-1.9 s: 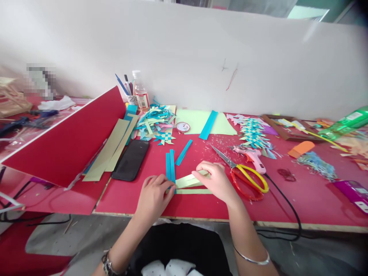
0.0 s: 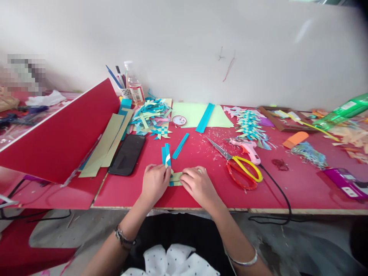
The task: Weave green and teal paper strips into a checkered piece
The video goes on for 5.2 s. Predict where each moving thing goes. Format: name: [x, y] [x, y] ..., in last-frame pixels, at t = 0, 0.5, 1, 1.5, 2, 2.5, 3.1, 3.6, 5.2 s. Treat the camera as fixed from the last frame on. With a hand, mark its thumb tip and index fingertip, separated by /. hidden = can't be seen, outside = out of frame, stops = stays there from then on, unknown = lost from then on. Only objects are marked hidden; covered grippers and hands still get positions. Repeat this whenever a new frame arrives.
left hand: [170, 167]/[169, 176] [171, 169]/[172, 172] [166, 164]/[169, 178] [173, 172]/[172, 174] [169, 169]/[172, 169] [172, 170]/[175, 172] [173, 170]/[174, 176] [169, 168]/[173, 173] [179, 181]/[176, 180]
right hand: [183, 179]/[181, 183] [184, 175]/[182, 168] [185, 171]/[180, 172] [175, 170]/[172, 172] [191, 174]/[187, 171] [189, 173]/[184, 175] [184, 180]/[187, 169] [184, 186]/[183, 179] [179, 175]/[171, 176]

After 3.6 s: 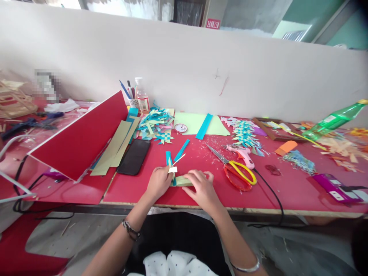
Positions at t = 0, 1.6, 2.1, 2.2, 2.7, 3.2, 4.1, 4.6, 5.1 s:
folded teal paper strip: [182, 150] [182, 150] [182, 150] [182, 150] [182, 150] [182, 149] [185, 180] [188, 202] [187, 201]
left hand: [172, 169]/[176, 174] [181, 180]/[178, 180] [177, 176]/[179, 177] [176, 176]/[179, 177] [177, 176]/[179, 177] [177, 176]/[179, 178] [178, 175]/[178, 180] [176, 181]/[181, 173] [177, 182]/[182, 174]
right hand: [185, 185]/[184, 179] [182, 174]/[174, 175] unknown

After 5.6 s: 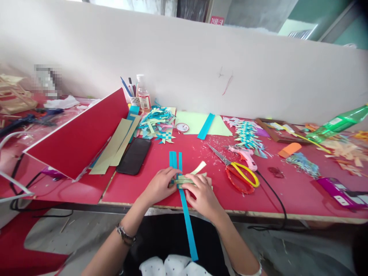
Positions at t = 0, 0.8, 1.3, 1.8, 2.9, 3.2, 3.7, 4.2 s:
left hand: [174, 184]/[183, 174] [174, 183]/[179, 174] [177, 186]/[180, 179] [176, 184]/[181, 184] [186, 189]/[179, 187] [187, 189]/[179, 186] [187, 190]/[180, 184] [186, 188]/[180, 181]
right hand: [189, 189]/[183, 188] [183, 184]/[180, 175] [187, 189]/[185, 177] [196, 186]/[195, 188] [197, 181]/[197, 190] [195, 183]/[198, 188] [196, 180]/[198, 185] [188, 177]/[192, 182]

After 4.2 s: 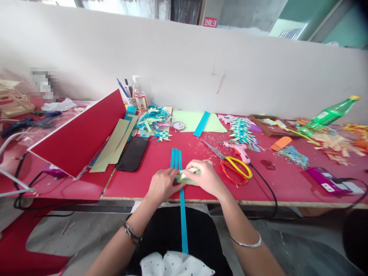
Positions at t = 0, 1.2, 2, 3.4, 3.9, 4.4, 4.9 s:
folded teal paper strip: [182, 202] [182, 202] [182, 202] [182, 202] [183, 166] [181, 165] [181, 163]
left hand: [183, 182]/[178, 176] [176, 175]/[177, 172] [178, 177]/[176, 176] [176, 168]/[173, 176] [175, 169]/[173, 177] [174, 182]/[175, 170] [176, 182]/[178, 173]
right hand: [184, 170]/[187, 175] [189, 173]/[189, 174] [183, 176]/[184, 173] [188, 204]/[180, 186] [183, 177]/[183, 178] [184, 186]/[184, 177] [183, 184]/[183, 177]

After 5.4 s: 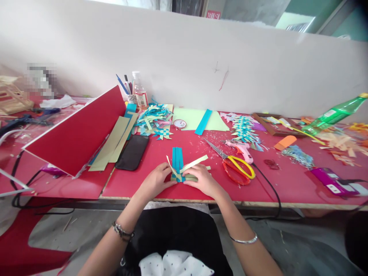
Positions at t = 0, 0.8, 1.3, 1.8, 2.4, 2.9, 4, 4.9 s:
green and teal paper weave: [180, 173] [178, 163] [177, 156] [177, 156] [176, 160] [175, 156] stops
folded teal paper strip: [181, 163] [178, 153] [181, 143] [181, 143] [177, 148] [173, 139] stops
left hand: [177, 181]/[178, 174] [174, 169]/[172, 165] [186, 159]/[189, 159] [217, 173]/[217, 172] [171, 172]/[168, 155] [173, 165]/[176, 145] [171, 163]/[174, 154] [171, 161]/[175, 155]
right hand: [184, 182]/[183, 177] [210, 146]/[207, 143] [184, 134]/[181, 135] [186, 135]/[184, 137] [180, 172]/[177, 158] [180, 165]/[178, 159] [183, 166]/[183, 162] [183, 164]/[182, 162]

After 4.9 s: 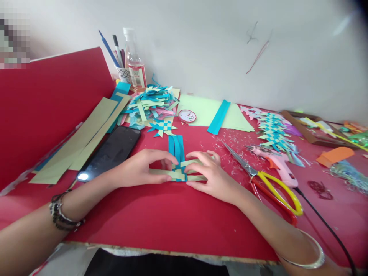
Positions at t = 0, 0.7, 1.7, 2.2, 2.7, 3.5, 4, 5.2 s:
folded teal paper strip: [182, 156] [185, 154] [188, 155] [189, 155] [192, 155] [187, 155] [188, 155] [191, 154]
left hand: [171, 178]/[178, 167] [170, 168]/[182, 139] [175, 181]/[179, 165] [174, 181]/[178, 171] [174, 182]/[179, 171] [178, 184]/[180, 174] [178, 181]/[180, 176] [173, 189]/[187, 183]
right hand: [188, 180]/[186, 175] [183, 179]/[183, 175] [198, 171]/[193, 156] [185, 181]/[182, 171] [193, 170]/[190, 167] [189, 183]/[187, 177] [183, 182]/[185, 175] [190, 173]/[191, 172]

